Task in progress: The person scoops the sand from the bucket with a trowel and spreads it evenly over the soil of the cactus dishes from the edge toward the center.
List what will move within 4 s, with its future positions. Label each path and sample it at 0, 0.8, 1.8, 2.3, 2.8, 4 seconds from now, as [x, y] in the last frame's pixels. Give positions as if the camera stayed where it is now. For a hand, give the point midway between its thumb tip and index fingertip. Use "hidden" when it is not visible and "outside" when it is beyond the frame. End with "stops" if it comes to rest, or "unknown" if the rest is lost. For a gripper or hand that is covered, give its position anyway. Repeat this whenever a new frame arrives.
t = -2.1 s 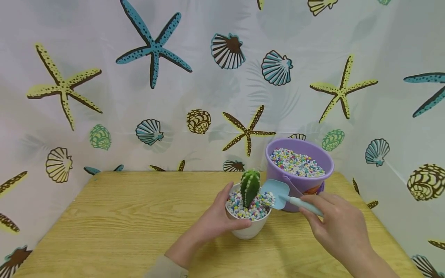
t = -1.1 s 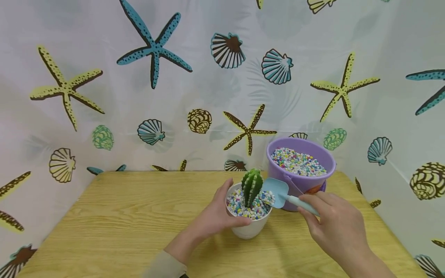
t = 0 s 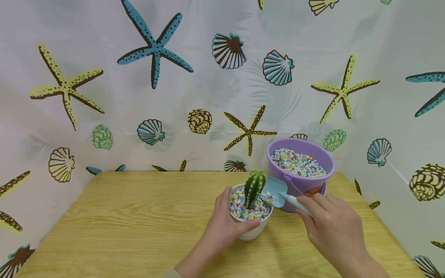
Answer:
light blue plastic trowel: [285, 197] [284, 196] [282, 196] [288, 193] [294, 185] [314, 165]
right hand: [278, 199] [278, 199] [276, 198] [283, 196] [291, 189] [304, 169]

